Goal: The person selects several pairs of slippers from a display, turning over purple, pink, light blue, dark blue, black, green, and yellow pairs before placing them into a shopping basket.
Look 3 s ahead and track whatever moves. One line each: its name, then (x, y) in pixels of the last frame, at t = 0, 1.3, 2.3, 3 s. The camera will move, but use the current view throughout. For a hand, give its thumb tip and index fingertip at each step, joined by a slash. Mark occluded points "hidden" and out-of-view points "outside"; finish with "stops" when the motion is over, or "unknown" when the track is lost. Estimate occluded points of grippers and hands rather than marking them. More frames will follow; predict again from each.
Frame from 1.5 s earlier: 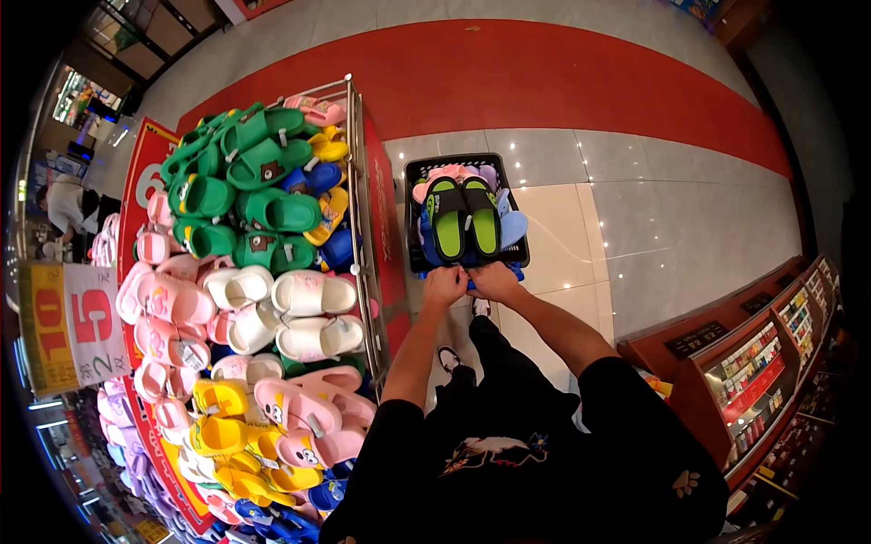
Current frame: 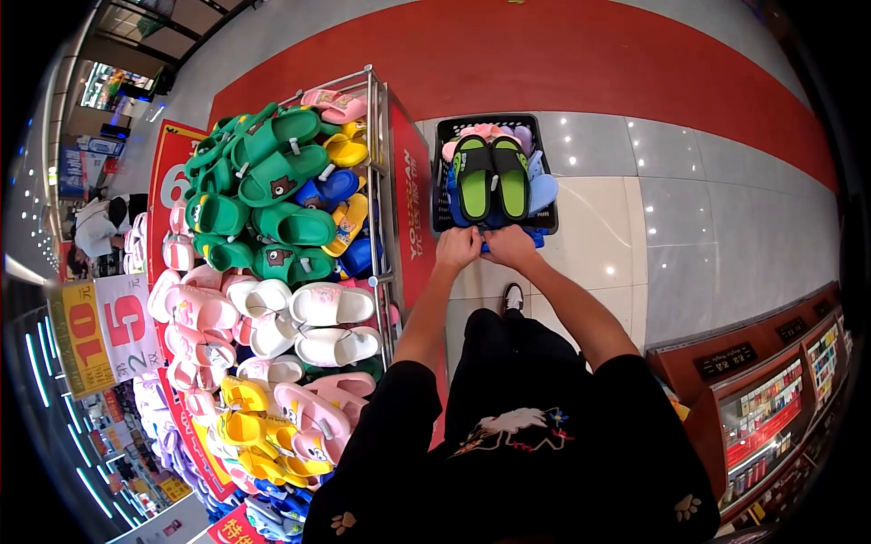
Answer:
black wheeled shopping basket with blue handle: (493, 174) (494, 171) (483, 174) (443, 170)
left hand: (476, 230)/(471, 239) (477, 228)/(471, 238) (476, 225)/(471, 234) (463, 222)/(462, 220)
right hand: (483, 256)/(495, 242) (482, 253)/(495, 241) (482, 253)/(492, 237) (482, 229)/(491, 218)

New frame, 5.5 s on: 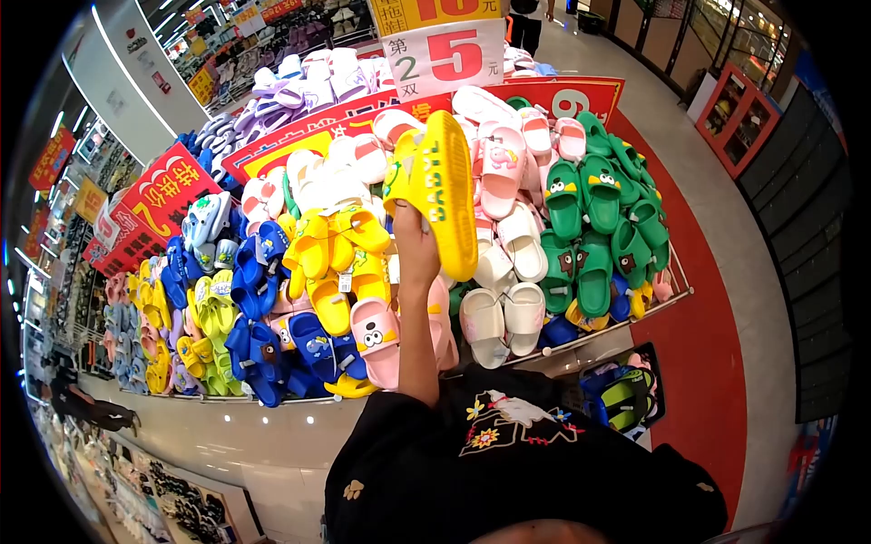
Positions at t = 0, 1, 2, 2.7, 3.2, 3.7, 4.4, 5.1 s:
black wheeled shopping basket with blue handle: (619, 392) (622, 394) (647, 390) (663, 412) (667, 403) (677, 384) (673, 374) (682, 369)
pair of yellow cartoon slippers: (433, 190) (447, 198) (638, 306) (634, 405) (649, 391) stops
left hand: (442, 210)/(440, 194) (419, 216)/(442, 191) (630, 325)/(642, 308) (620, 422)/(625, 409) (631, 413)/(617, 414) (645, 403)/(635, 403) (639, 397)/(630, 397) (650, 407)/(643, 406)
right hand: (598, 424)/(606, 429) (600, 425)/(609, 427) (604, 430)/(612, 431) (606, 436)/(612, 437) (615, 431)/(616, 430) (625, 418)/(626, 417) (610, 414)/(613, 413) (629, 422)/(630, 428)

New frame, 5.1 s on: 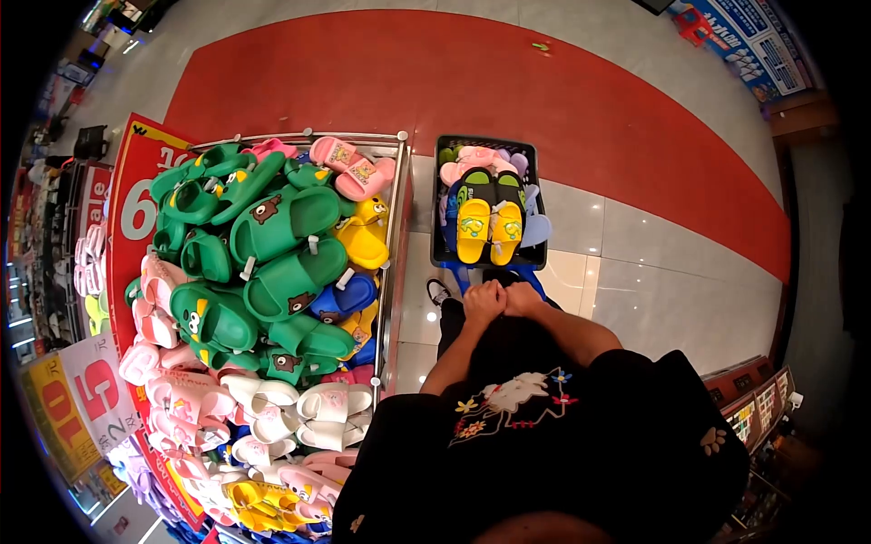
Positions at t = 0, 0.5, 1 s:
black wheeled shopping basket with blue handle: (489, 203) (497, 166) (512, 109)
left hand: (500, 286)/(494, 291) (507, 246)/(501, 252) (512, 153)/(504, 170)
right hand: (502, 306)/(511, 303) (511, 268)/(516, 267) (517, 173)/(521, 174)

